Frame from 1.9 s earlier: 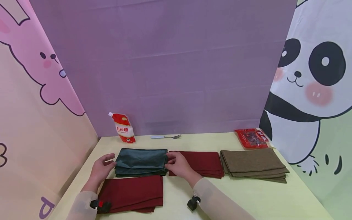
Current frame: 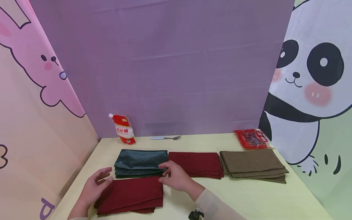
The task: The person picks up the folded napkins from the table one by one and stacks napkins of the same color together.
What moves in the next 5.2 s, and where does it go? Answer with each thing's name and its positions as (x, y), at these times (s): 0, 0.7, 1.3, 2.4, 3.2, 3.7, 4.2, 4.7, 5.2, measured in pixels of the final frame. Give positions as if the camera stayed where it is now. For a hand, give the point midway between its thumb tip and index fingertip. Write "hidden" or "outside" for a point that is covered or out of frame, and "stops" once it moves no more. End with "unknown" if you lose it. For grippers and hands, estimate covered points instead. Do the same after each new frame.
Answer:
dark red folded napkin: (131, 195) (131, 195) (131, 195) (134, 199) (136, 198) (138, 194) (140, 190) (140, 189) (141, 185)
left hand: (122, 169) (120, 174) (121, 180) (124, 182) (125, 181) (125, 179) (125, 178) (124, 177) (124, 172)
right hand: (166, 170) (165, 178) (166, 182) (168, 184) (170, 186) (171, 178) (170, 172) (170, 169) (171, 165)

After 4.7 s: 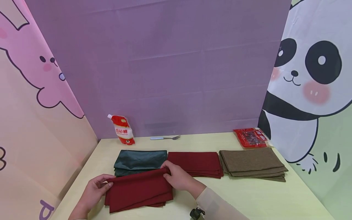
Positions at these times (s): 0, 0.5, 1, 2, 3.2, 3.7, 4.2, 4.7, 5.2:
dark red folded napkin: (140, 189) (140, 186) (144, 182) (150, 175) (163, 162) (169, 158) (176, 156) (181, 153) (185, 150)
left hand: (124, 177) (123, 173) (126, 171) (132, 168) (145, 157) (150, 149) (158, 147) (163, 145) (167, 142)
right hand: (169, 169) (170, 165) (172, 160) (178, 154) (194, 144) (200, 141) (205, 141) (210, 139) (215, 136)

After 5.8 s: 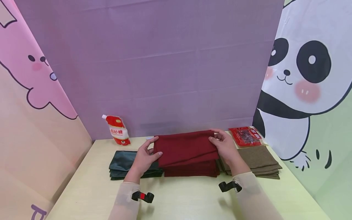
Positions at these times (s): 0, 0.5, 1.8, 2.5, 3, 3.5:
dark red folded napkin: (186, 149) (187, 151) (191, 158) (192, 160) stops
left hand: (168, 143) (169, 145) (175, 151) (175, 153) (174, 154) (174, 157)
right hand: (215, 132) (215, 136) (218, 143) (218, 145) (218, 148) (218, 151)

